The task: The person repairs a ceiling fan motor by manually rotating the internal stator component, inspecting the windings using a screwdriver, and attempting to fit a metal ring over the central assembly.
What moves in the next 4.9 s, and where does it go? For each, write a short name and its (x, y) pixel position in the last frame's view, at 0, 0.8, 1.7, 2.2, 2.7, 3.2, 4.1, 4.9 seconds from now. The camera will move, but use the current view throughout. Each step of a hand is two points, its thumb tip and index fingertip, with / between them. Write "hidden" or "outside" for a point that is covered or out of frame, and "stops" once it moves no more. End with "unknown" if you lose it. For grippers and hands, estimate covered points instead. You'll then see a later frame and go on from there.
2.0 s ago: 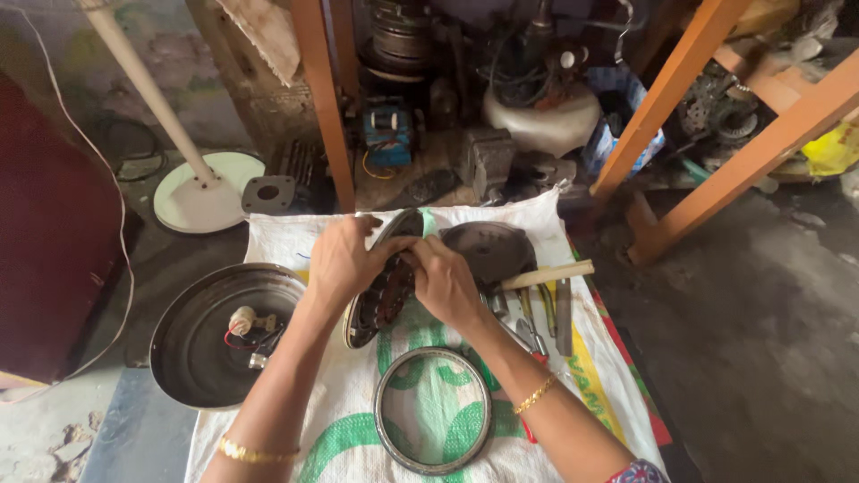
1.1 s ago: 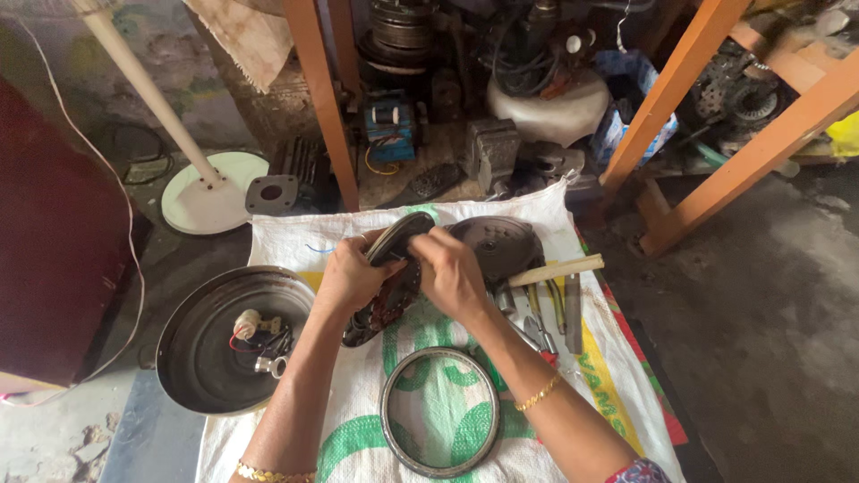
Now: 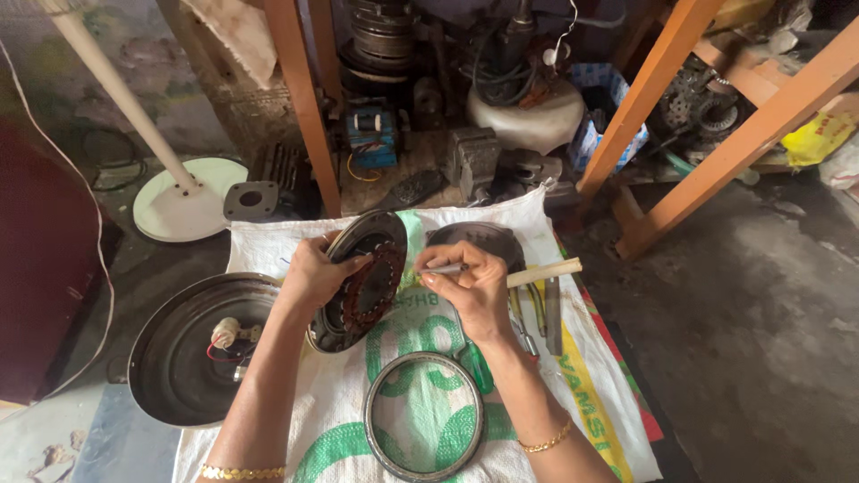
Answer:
left hand: (367, 260)/(357, 244) (362, 268)/(354, 243) (373, 282)/(368, 244) (375, 284)/(367, 244) (373, 279)/(365, 243) (363, 231)/(365, 238) (349, 201)/(357, 222) (360, 195)/(368, 215)
right hand: (424, 274)/(426, 265) (377, 234)/(376, 231) (375, 264)/(370, 260) (380, 256)/(377, 255) (403, 243)/(397, 237) (396, 270)/(403, 248) (364, 262)/(364, 233) (369, 261)/(372, 229)

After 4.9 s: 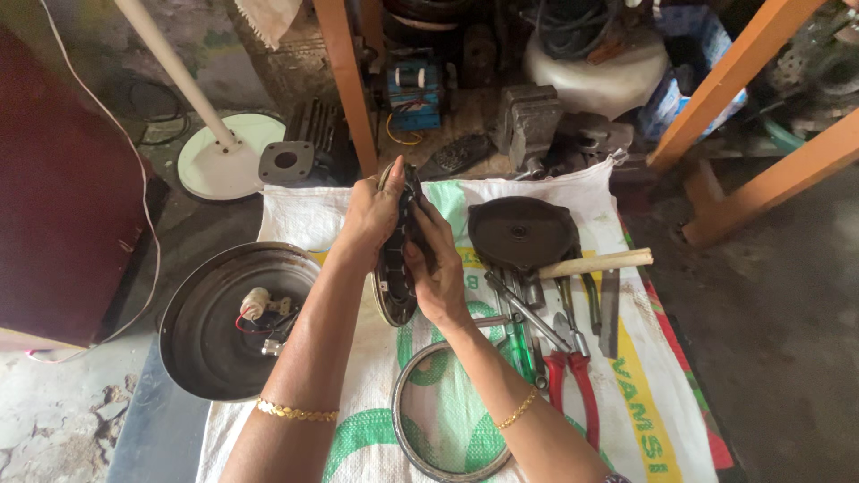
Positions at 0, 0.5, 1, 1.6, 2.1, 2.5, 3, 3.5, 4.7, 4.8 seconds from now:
round fan motor housing with copper-wound stator: (399, 248) (397, 246) (398, 271) (419, 268) stops
left hand: (399, 163)/(408, 186) (405, 169)/(406, 187) (391, 208)/(390, 219) (410, 201)/(414, 210) (398, 184)/(397, 202) (369, 174)/(372, 190) (426, 330)/(355, 269) (421, 320)/(366, 274) (408, 304)/(338, 265) (393, 295)/(334, 256)
right hand: (408, 242)/(412, 204) (402, 263)/(417, 206) (463, 227)/(451, 217) (503, 246)/(492, 258) (504, 241)/(500, 239) (497, 245)/(491, 247) (462, 302)/(487, 259) (467, 303)/(494, 261) (480, 248)/(484, 212) (477, 245)/(480, 205)

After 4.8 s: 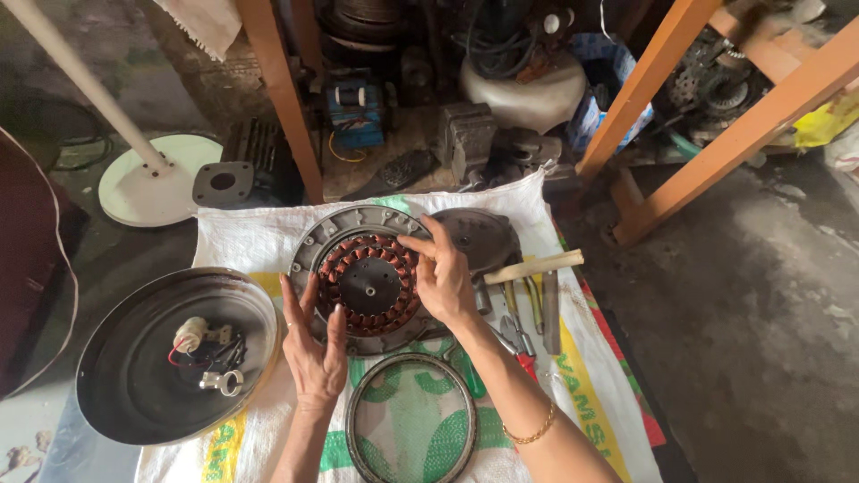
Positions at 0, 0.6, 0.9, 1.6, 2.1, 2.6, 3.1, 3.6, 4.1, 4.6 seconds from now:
left hand: (340, 309)/(277, 274) (312, 284)/(267, 259) (303, 263)/(267, 231) (337, 232)/(317, 186) (317, 245)/(297, 205) (290, 296)/(259, 273) (305, 344)/(280, 326) (318, 351)/(298, 330) (320, 354)/(317, 337) (307, 349)/(303, 328)
right hand: (423, 254)/(424, 215) (405, 244)/(403, 201) (397, 235)/(389, 192) (385, 237)/(364, 189) (408, 239)/(396, 195) (435, 280)/(433, 240) (426, 331)/(436, 286) (412, 347)/(429, 301) (428, 321)/(444, 282) (420, 325)/(433, 291)

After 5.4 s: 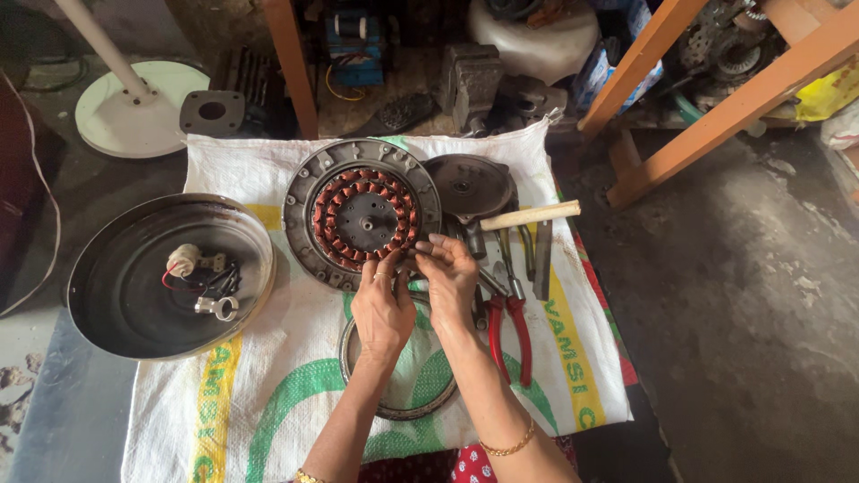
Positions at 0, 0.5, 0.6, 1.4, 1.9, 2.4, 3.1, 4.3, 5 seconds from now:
left hand: (400, 272)/(395, 250) (400, 275)/(401, 246) (400, 275)/(400, 246) (398, 274)/(397, 250) (395, 276)/(394, 249) (397, 275)/(396, 250) (314, 273)/(284, 252) (310, 288)/(307, 263) (304, 288)/(300, 266)
right hand: (420, 257)/(429, 239) (422, 252)/(431, 237) (418, 250)/(428, 236) (410, 237)/(421, 236) (413, 258)/(406, 240) (414, 248)/(404, 244) (454, 235)/(448, 225) (473, 254)/(447, 240) (483, 241)/(450, 233)

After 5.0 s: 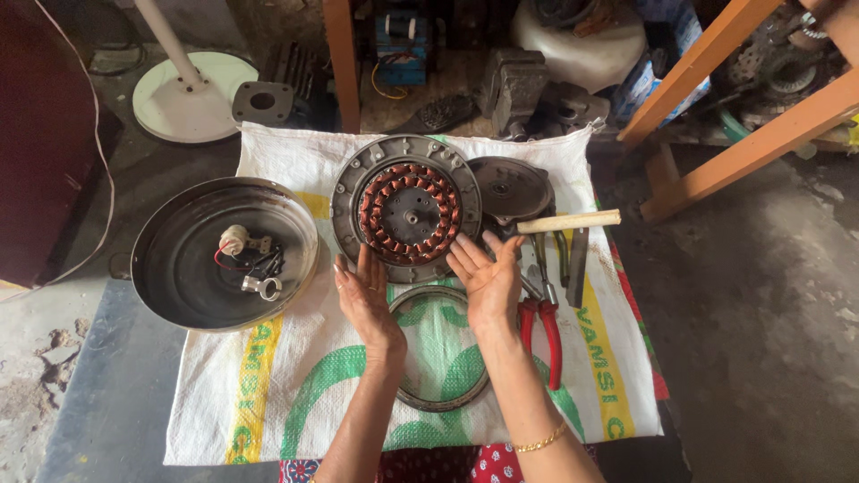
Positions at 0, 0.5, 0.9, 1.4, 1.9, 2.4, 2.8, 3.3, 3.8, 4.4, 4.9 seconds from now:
left hand: (345, 276)/(339, 255) (343, 263)/(334, 244) (355, 263)/(346, 244) (346, 266)/(336, 244) (341, 260)/(326, 242) (365, 289)/(362, 268) (347, 274)/(344, 253) (356, 277)/(355, 257) (354, 285)/(346, 263) (361, 282)/(355, 259) (351, 267)/(330, 255)
right hand: (521, 242)/(486, 232) (517, 238)/(483, 231) (523, 194)/(488, 194) (510, 213)/(483, 205) (515, 202)/(490, 196) (506, 200)/(478, 192) (503, 200)/(475, 187) (501, 223)/(483, 207) (500, 199)/(480, 184) (497, 207)/(478, 191) (466, 216)/(486, 180)

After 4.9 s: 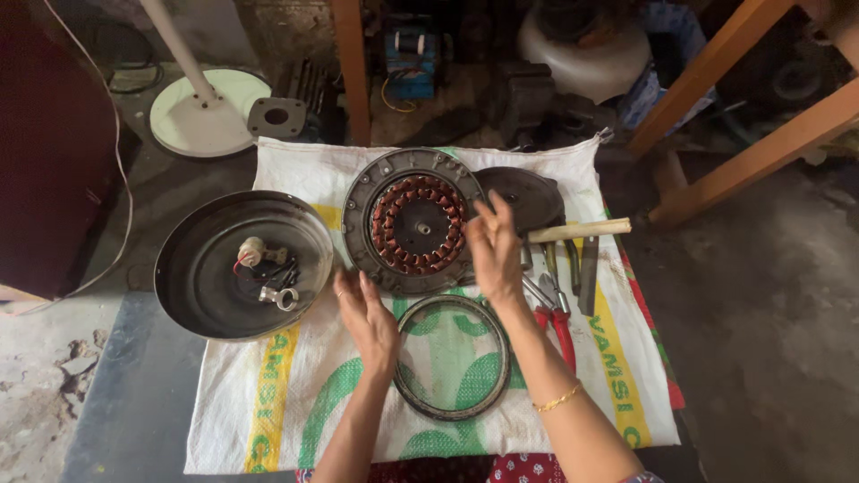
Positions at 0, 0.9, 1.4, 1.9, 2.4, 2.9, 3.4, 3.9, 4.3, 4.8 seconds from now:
left hand: (362, 276)/(341, 264) (387, 273)/(372, 249) (385, 270)/(373, 247) (384, 270)/(372, 251) (378, 267)/(370, 253) (380, 266)/(369, 251) (371, 262)/(366, 252) stops
right hand: (477, 225)/(495, 190) (374, 240)/(438, 169) (369, 216)/(437, 168) (371, 215)/(441, 169) (371, 206)/(429, 167) (378, 210)/(431, 170) (381, 270)/(391, 175) (375, 274)/(389, 180) (392, 280)/(369, 216) (387, 284)/(366, 219)

